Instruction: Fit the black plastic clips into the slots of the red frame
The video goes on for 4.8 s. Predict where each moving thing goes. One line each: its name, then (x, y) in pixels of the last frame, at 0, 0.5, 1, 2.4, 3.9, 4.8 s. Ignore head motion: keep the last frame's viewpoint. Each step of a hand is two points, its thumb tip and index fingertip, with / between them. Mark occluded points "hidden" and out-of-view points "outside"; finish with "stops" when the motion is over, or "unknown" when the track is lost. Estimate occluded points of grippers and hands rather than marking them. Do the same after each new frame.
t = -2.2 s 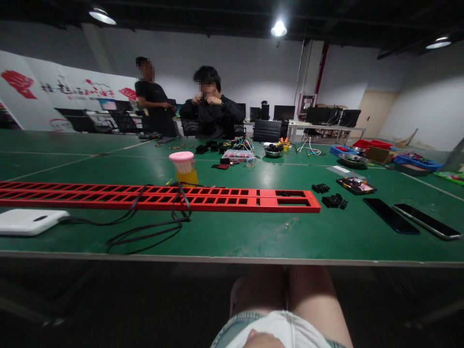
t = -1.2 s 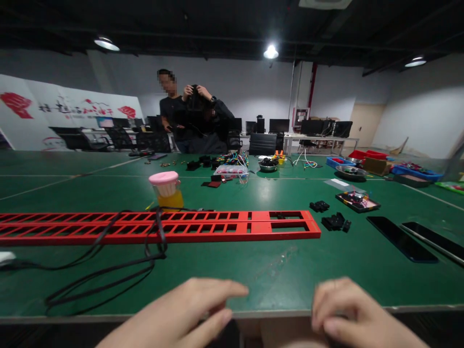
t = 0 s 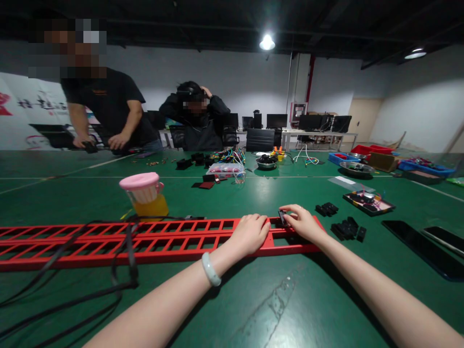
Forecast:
right hand: (286, 216)/(280, 210) (285, 218)/(283, 209) (277, 218)/(279, 213) (276, 229)/(272, 223) (278, 228)/(270, 226) (331, 213)/(314, 209)

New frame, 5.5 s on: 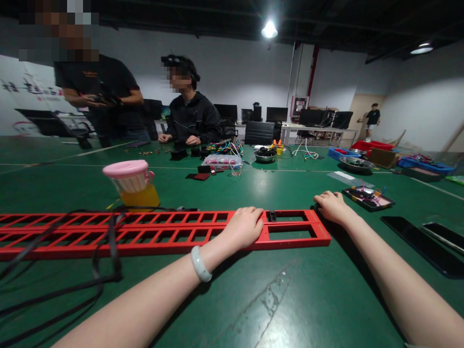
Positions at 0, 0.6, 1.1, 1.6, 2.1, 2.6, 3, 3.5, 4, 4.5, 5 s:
black plastic clip: hidden hidden (310, 191) (283, 209) (280, 212) stops
right hand: (322, 207)/(317, 205) (317, 207)/(317, 205) (308, 197)/(308, 186) (280, 218)/(276, 199) (279, 219)/(273, 203) (278, 220)/(271, 204) (278, 220)/(272, 205) stops

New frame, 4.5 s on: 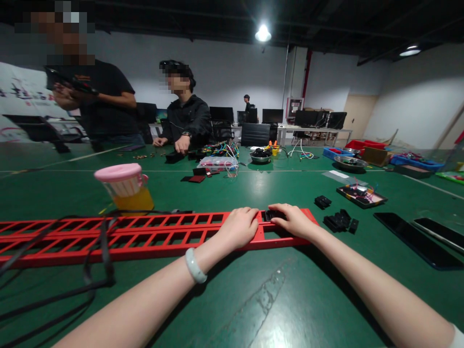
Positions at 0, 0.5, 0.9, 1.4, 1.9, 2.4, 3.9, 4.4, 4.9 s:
black plastic clip: hidden hidden hidden hidden hidden hidden (317, 204) (288, 200) (281, 211)
left hand: (257, 219)/(260, 213) (257, 219)/(260, 213) (258, 219)/(261, 212) (258, 218)/(261, 212) (258, 219)/(261, 212) (258, 219)/(261, 213) (258, 219)/(261, 212) (261, 221)/(264, 209) (264, 225)/(267, 213)
right hand: (273, 220)/(268, 209) (272, 223)/(267, 209) (274, 224)/(268, 209) (322, 203)/(306, 193) (330, 206)/(312, 199) (336, 203)/(319, 192) (320, 208)/(309, 196) (289, 207)/(285, 189) (283, 218)/(277, 202)

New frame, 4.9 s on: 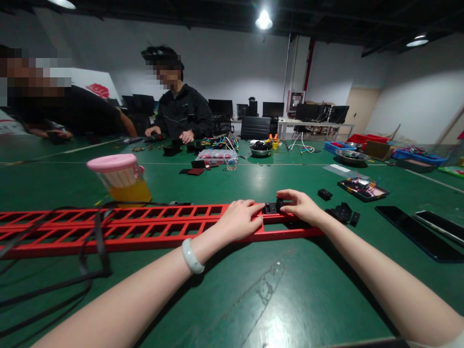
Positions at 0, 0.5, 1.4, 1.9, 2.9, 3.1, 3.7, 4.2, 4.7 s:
left hand: (263, 217)/(266, 205) (263, 217)/(266, 209) (263, 217)/(266, 216) stops
right hand: (282, 210)/(276, 195) (281, 213)/(275, 198) (281, 214)/(275, 197) (281, 214)/(274, 197) (280, 214)/(274, 199) (280, 212)/(274, 199) (280, 214)/(273, 201) (288, 197)/(283, 194) (323, 194)/(316, 189)

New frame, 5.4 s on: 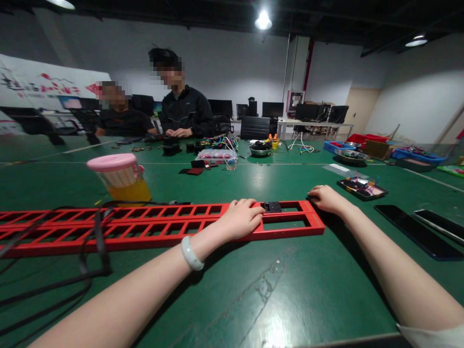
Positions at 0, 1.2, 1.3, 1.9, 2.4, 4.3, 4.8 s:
black plastic clip: (313, 199) (291, 194) (286, 204) (284, 205) stops
right hand: (314, 199)/(307, 197) (294, 198)/(289, 194) (290, 204)/(284, 200) (287, 212)/(278, 203) (287, 212)/(279, 201) unknown

